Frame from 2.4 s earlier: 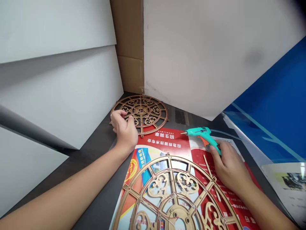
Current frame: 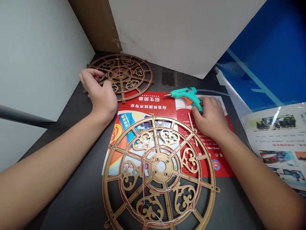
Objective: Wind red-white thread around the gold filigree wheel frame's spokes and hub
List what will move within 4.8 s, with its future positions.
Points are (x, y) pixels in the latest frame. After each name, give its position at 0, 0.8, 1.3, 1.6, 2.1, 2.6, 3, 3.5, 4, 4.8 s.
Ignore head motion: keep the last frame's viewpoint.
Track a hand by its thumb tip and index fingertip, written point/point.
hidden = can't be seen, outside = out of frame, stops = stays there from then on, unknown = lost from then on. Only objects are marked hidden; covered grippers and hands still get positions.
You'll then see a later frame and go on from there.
red-white thread: (144, 164) (144, 164) (144, 164) (159, 149) (160, 146) (160, 144) (165, 140) (170, 134) (168, 135) (156, 145)
left hand: (104, 86)/(99, 77) (136, 119)/(136, 118) (147, 157)/(157, 151) (155, 156)/(158, 151) (159, 152)/(160, 148) (156, 150)/(158, 148) (157, 150)/(159, 148) (158, 150)/(159, 149) (155, 151)/(158, 147) (149, 152)/(151, 153)
right hand: (193, 107)/(194, 104) (198, 106)/(198, 101) (189, 118)/(183, 119) (179, 140)/(172, 145) (172, 147)/(167, 152) (174, 144)/(170, 150) (184, 135)/(178, 142) (195, 115)/(191, 122) (194, 115)/(191, 122) (177, 143)/(169, 146)

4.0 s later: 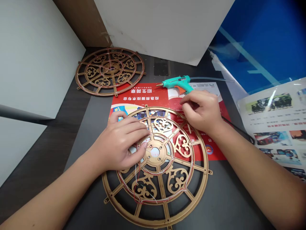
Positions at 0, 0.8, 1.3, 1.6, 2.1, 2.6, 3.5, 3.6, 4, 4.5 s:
red-white thread: (160, 125) (149, 135) (144, 140) (141, 141) (142, 141) (139, 145) stops
left hand: (146, 140)/(149, 136) (141, 141)/(143, 142) (140, 142)/(141, 142) (134, 136)/(136, 142) (139, 138)/(137, 144) (129, 139)/(132, 144) (123, 130)/(130, 132) (123, 129)/(129, 132) (124, 134)/(128, 138) (129, 143)/(133, 144)
right hand: (185, 103)/(182, 110) (166, 131)/(160, 135) (157, 140)/(151, 143) (157, 138)/(150, 141) (157, 137)/(149, 140) (153, 146)/(151, 149) (144, 151)/(148, 152) (144, 151)/(148, 153) (144, 151)/(148, 153) (141, 147)/(146, 148)

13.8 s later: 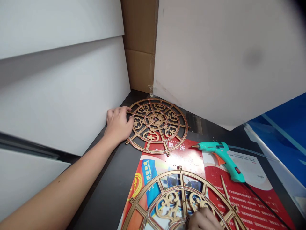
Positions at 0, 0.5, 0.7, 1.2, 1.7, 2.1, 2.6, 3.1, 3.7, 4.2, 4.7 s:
gold filigree wheel frame: (156, 121) (156, 122) (156, 121) (157, 118) (158, 118) (158, 116) (157, 116) (156, 115) (162, 123) stops
left hand: (129, 116)/(130, 111) (130, 116)/(131, 111) (130, 116)/(130, 111) (132, 115)/(132, 110) (133, 116)/(132, 110) (133, 116)/(132, 109) (133, 115)/(132, 109) (134, 114)/(132, 108) (168, 177)/(168, 175) (162, 208)/(164, 202) outside

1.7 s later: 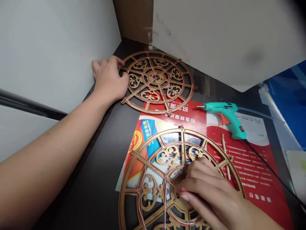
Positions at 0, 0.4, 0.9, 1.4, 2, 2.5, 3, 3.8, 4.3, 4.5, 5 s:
red-white thread: (166, 181) (167, 181) (168, 180) (171, 182) (172, 182) (174, 181) (208, 177) (213, 174) (212, 175) (212, 175) (210, 173)
left hand: (123, 73)/(122, 66) (123, 73)/(122, 66) (124, 72)/(123, 65) (126, 71)/(122, 62) (165, 131)/(166, 130) (158, 157)/(161, 154) (190, 195)/(206, 190) (192, 190)/(201, 176) (197, 198)/(192, 195) (194, 199)/(193, 195) (193, 192)/(186, 190)
right hand: (183, 191)/(179, 195) (186, 190)/(185, 197) (190, 186)/(201, 204) (187, 188)/(190, 194) (191, 193)/(195, 192) (195, 190)/(193, 191) (215, 169)/(209, 175) (238, 160)/(235, 154) (235, 161)/(226, 148) (233, 162)/(224, 149) (234, 160)/(225, 153)

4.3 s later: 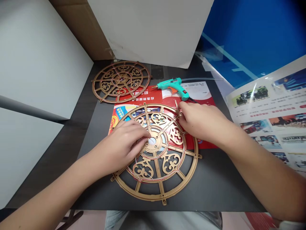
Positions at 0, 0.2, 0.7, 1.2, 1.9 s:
left hand: (147, 138)/(150, 141) (147, 140)/(152, 142) (148, 138)/(150, 143) (149, 134)/(152, 136) (147, 138)/(153, 134)

